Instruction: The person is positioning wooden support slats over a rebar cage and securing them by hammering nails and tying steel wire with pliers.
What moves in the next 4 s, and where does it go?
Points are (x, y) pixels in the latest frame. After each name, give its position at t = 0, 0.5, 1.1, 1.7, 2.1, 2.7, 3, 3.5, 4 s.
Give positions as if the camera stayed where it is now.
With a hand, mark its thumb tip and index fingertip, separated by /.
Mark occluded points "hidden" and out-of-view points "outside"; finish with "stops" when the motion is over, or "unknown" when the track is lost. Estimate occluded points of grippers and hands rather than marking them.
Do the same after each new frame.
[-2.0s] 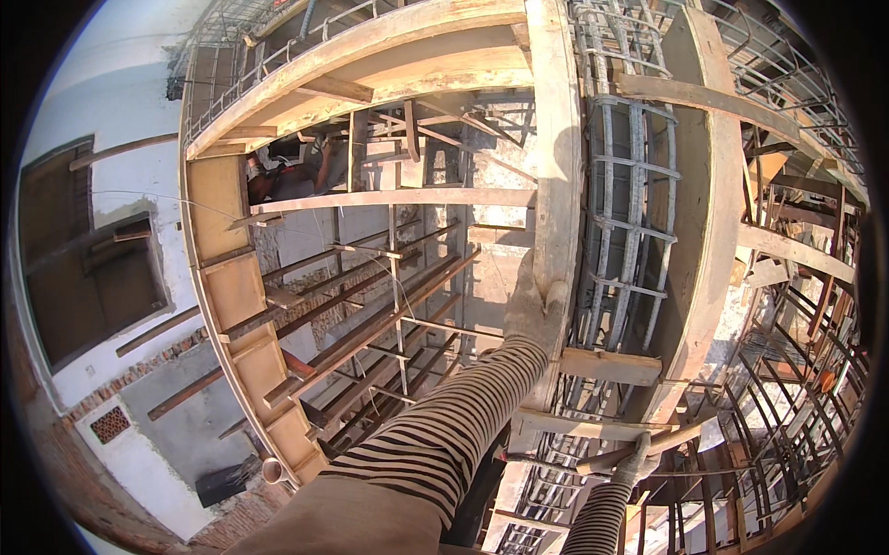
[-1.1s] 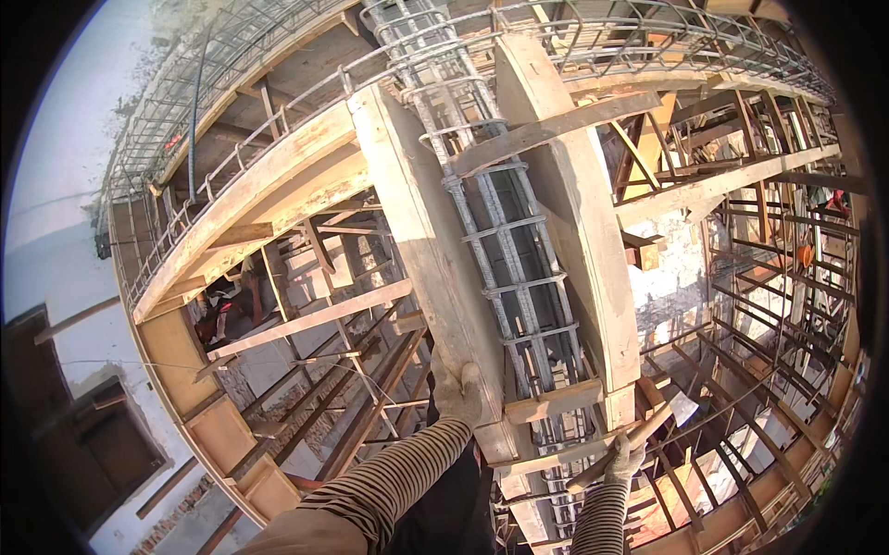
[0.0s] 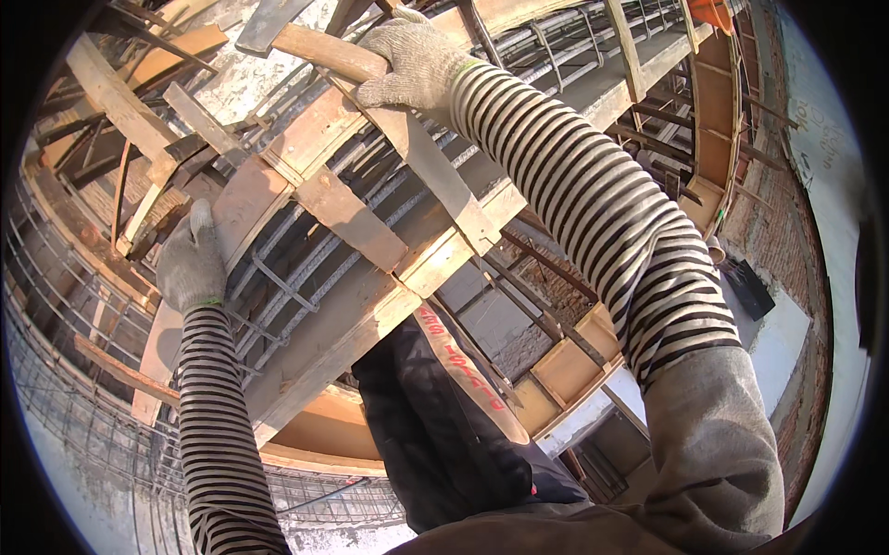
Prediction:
hatchet with wooden handle: (329, 53) (331, 55) (317, 35) (373, 14) (559, 165) (562, 154) (567, 152) (573, 153) (578, 228)
left hand: (200, 206)/(191, 221) (187, 204)/(187, 216) (183, 202)/(172, 223) (180, 200)/(169, 224) (186, 201)/(182, 187) (230, 147)/(229, 123) (270, 109)/(269, 87) (349, 54)/(310, 62) (344, 45)/(293, 71)
right hand: (352, 108)/(365, 67) (348, 102)/(348, 42) (334, 95)/(349, 54) (392, 91)/(411, 44) (535, 191)/(550, 176) (538, 183)/(548, 169) (541, 186)/(552, 173) (543, 185)/(556, 170) (542, 251)/(552, 232)

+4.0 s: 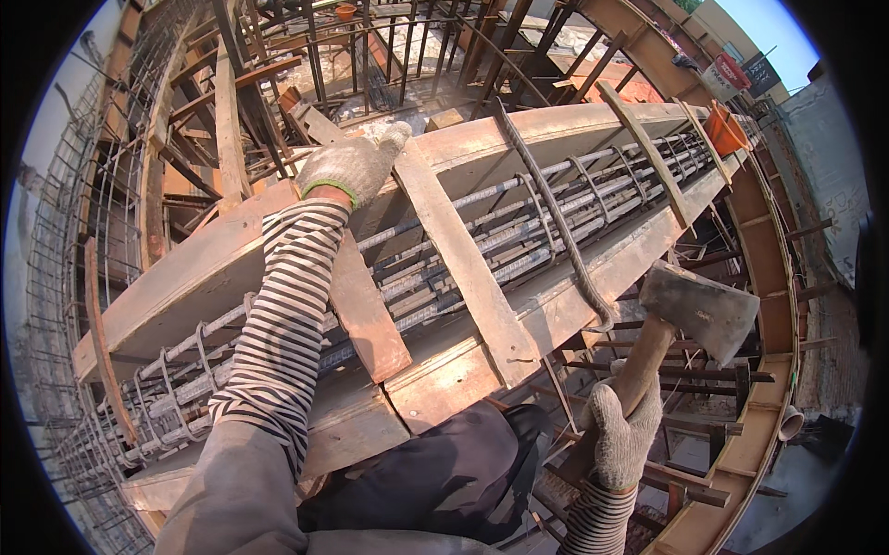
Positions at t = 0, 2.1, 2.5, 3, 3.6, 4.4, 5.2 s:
hatchet with wooden handle: (649, 352) (617, 301) (632, 401) (571, 399) (732, 416) (759, 452) (741, 446)
right hand: (603, 389)/(617, 375) (590, 329)/(608, 326) (614, 430)/(606, 421) (556, 446)/(587, 423) (671, 469)/(679, 447) (668, 486)/(676, 446) (636, 466)/(639, 438)

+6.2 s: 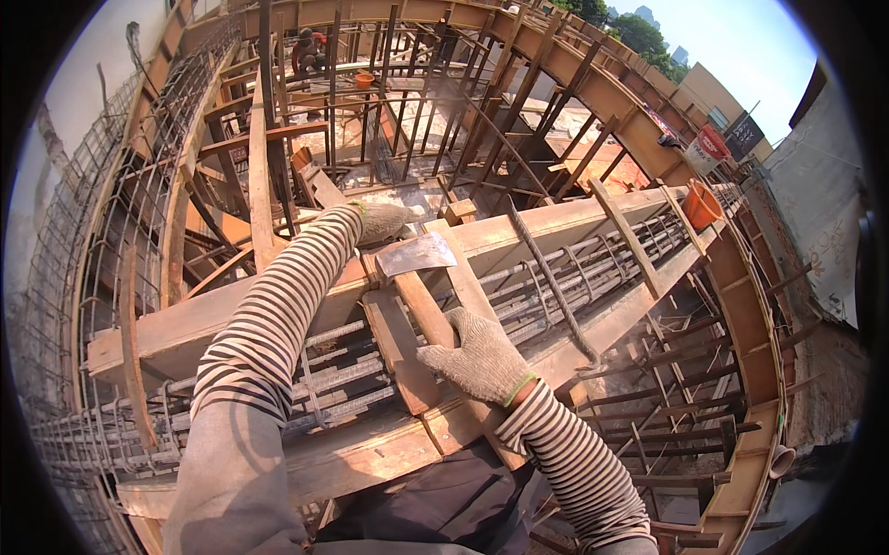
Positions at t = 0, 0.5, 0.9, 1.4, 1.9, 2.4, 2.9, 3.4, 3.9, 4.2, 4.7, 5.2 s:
hatchet with wooden handle: (424, 308) (397, 350) (384, 358) (384, 358) (384, 358) (384, 358) hidden hidden hidden hidden hidden hidden
left hand: (407, 201)/(400, 217) (400, 253)/(398, 243) (375, 265)/(378, 242) (359, 266)/(356, 258) (369, 259)/(344, 277) (371, 299)/(333, 313) (619, 204)/(599, 182) (599, 227)/(583, 232) (609, 211)/(593, 205) (611, 210)/(596, 206) (585, 196)/(564, 193) (640, 187)/(621, 191)
right hand: (423, 354)/(451, 333) (556, 265)/(567, 267) (592, 297)/(601, 301) (612, 298)/(641, 295) (620, 297)/(632, 329) (623, 304)/(645, 333) (615, 306)/(613, 339) (692, 251)/(694, 260) (677, 219)/(676, 238) (676, 225)/(674, 242) (674, 219)/(670, 233) (679, 237)/(673, 244)

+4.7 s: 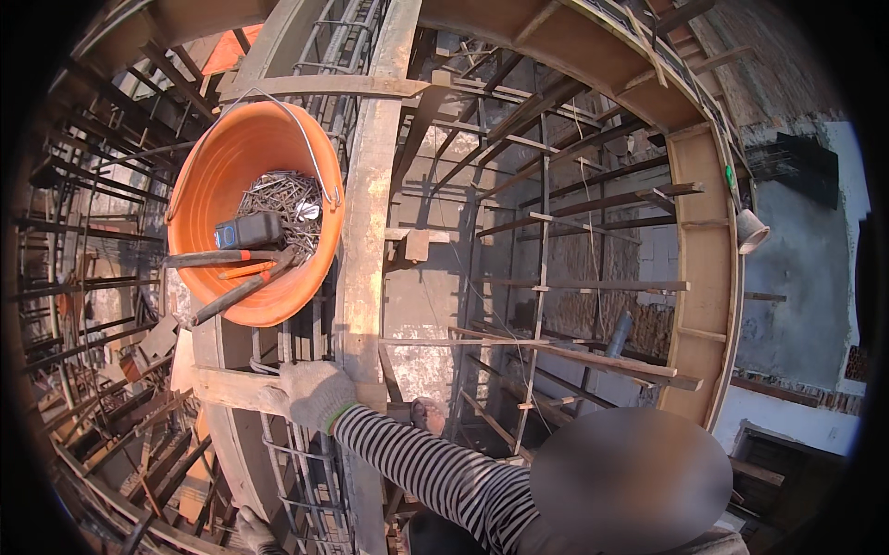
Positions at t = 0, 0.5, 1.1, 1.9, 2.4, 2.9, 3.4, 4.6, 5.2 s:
left hand: (239, 505)/(234, 506) (201, 411)/(211, 429) (211, 400)/(214, 418) (281, 27)/(256, 48) (292, 9)/(279, 34) (295, 41)/(278, 51) (308, 53)/(288, 65) stops
right hand: (270, 393)/(294, 383) (311, 399)/(319, 370) (332, 395)/(328, 367) (369, 49)/(392, 39) (379, 52)/(400, 40) outside unknown

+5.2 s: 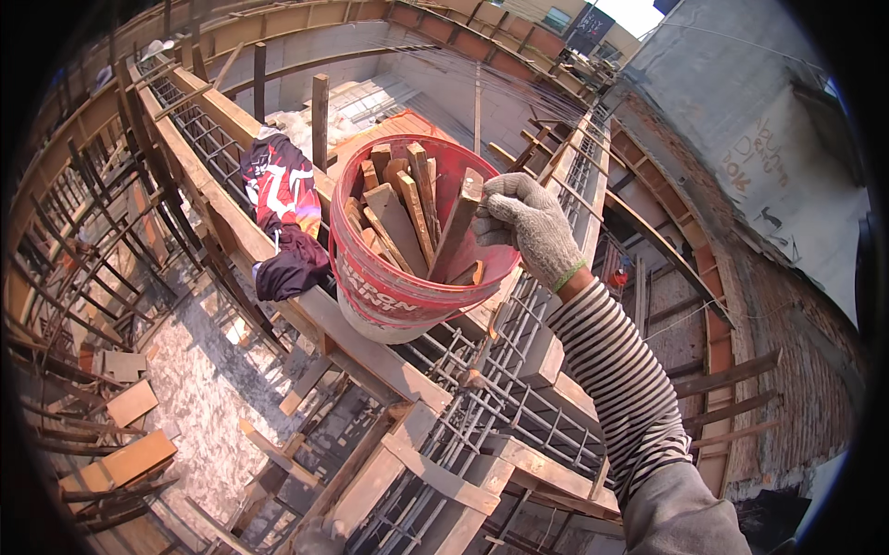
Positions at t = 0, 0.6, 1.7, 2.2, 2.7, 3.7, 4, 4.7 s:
pale flat wooden slat: (415, 218) (429, 219) (232, 470) (273, 483) (279, 475) hidden hidden hidden
left hand: (341, 534)/(323, 520) (355, 530)/(328, 524) (350, 521)/(332, 516) (348, 519)/(340, 511) unknown
right hand: (498, 192)/(490, 187) (422, 180)/(441, 176) (313, 486)/(318, 467) (314, 487)/(324, 476) (312, 481)/(317, 463) unknown

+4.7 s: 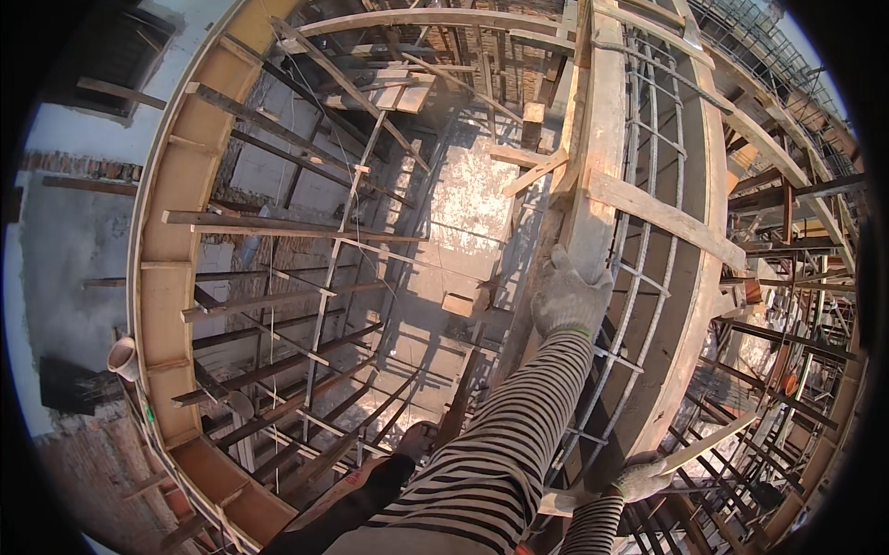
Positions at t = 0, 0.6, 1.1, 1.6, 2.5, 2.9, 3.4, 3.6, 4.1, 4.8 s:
pale flat wooden slat: (702, 445) (684, 446) (694, 426) (699, 428) (706, 121) (696, 129) (707, 156) (713, 151) (725, 98) (722, 66)
left hand: (603, 272)/(548, 246) (592, 282)/(535, 264) (568, 279)/(516, 256) (601, 119)/(550, 97) (595, 118)/(549, 85) (578, 126)/(543, 97) outside outside outside outside
right hand: (667, 461)/(670, 469) (652, 453)/(647, 467) (660, 439)/(651, 458) (665, 434)/(667, 456) (712, 174)/(705, 184) (701, 172)/(695, 184) (696, 184)/(695, 187) (716, 169)/(711, 181) (716, 102)/(716, 122) (722, 77)/(721, 97)

